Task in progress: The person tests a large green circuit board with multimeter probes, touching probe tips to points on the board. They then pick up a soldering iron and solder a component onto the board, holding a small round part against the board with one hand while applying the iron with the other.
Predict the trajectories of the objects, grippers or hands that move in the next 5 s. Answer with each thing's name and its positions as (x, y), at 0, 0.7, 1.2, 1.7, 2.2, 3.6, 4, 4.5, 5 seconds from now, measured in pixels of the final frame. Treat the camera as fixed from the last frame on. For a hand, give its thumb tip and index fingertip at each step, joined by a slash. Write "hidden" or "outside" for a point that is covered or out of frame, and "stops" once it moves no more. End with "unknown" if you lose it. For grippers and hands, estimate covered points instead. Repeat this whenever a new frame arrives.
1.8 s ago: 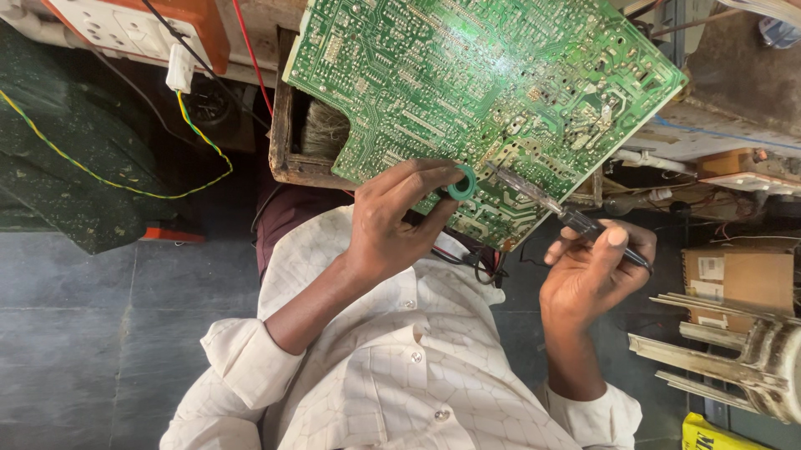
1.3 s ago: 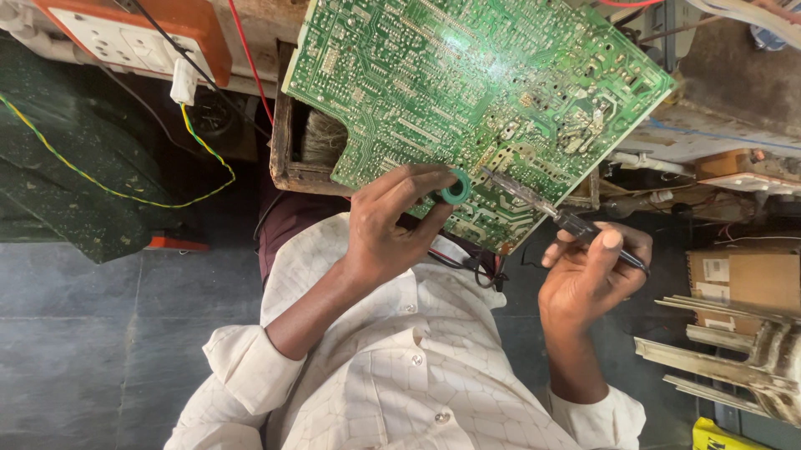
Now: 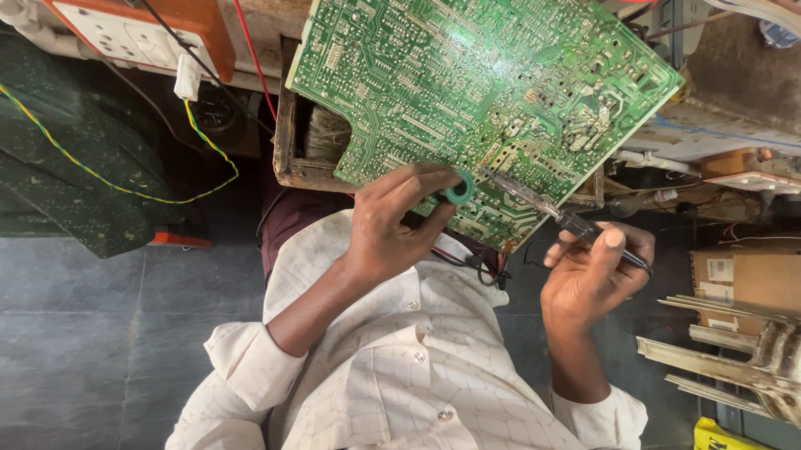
black-handled soldering iron: (568, 221) (569, 224) (574, 228) (614, 219) (598, 229) (561, 225) (596, 245) (550, 255) (561, 248)
small green solder wire spool: (459, 188) (459, 188) (438, 227) (416, 230) (412, 227) (439, 253) (462, 264) (504, 284) (496, 302)
left hand: (454, 202)/(453, 177) (454, 203)/(452, 179) (433, 244)/(432, 211) (424, 246)/(401, 203) (416, 241)/(398, 202) (441, 269)/(441, 246) (462, 282)/(463, 255) (503, 307)/(510, 276) (503, 333)/(508, 292)
right hand: (619, 235)/(606, 236) (618, 239)/(608, 238) (621, 245)/(609, 240) (673, 236)/(638, 239) (647, 254)/(627, 239) (603, 246)/(591, 235) (628, 298)/(645, 269) (535, 282)/(551, 283) (542, 277)/(560, 274)

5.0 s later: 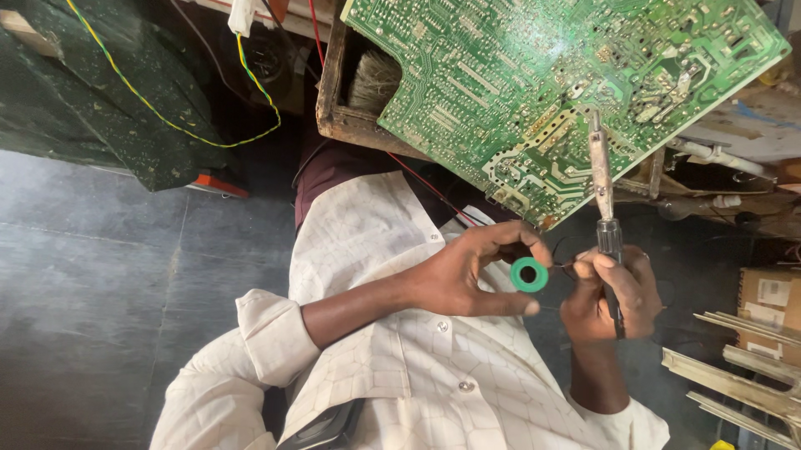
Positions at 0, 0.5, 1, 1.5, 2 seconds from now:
black-handled soldering iron: (608, 229) (612, 231) (627, 233) (693, 246) (661, 239)
small green solder wire spool: (528, 275) (501, 247) (498, 246) (505, 216) (516, 212)
left hand: (531, 307)/(543, 267) (523, 265)/(524, 250) (526, 251)/(530, 240) (528, 205)/(530, 194) (539, 196)/(537, 192)
right hand: (581, 257)/(603, 256) (586, 259)/(603, 257) (609, 260)/(624, 257) (730, 296)/(730, 255) (699, 272)/(698, 246)

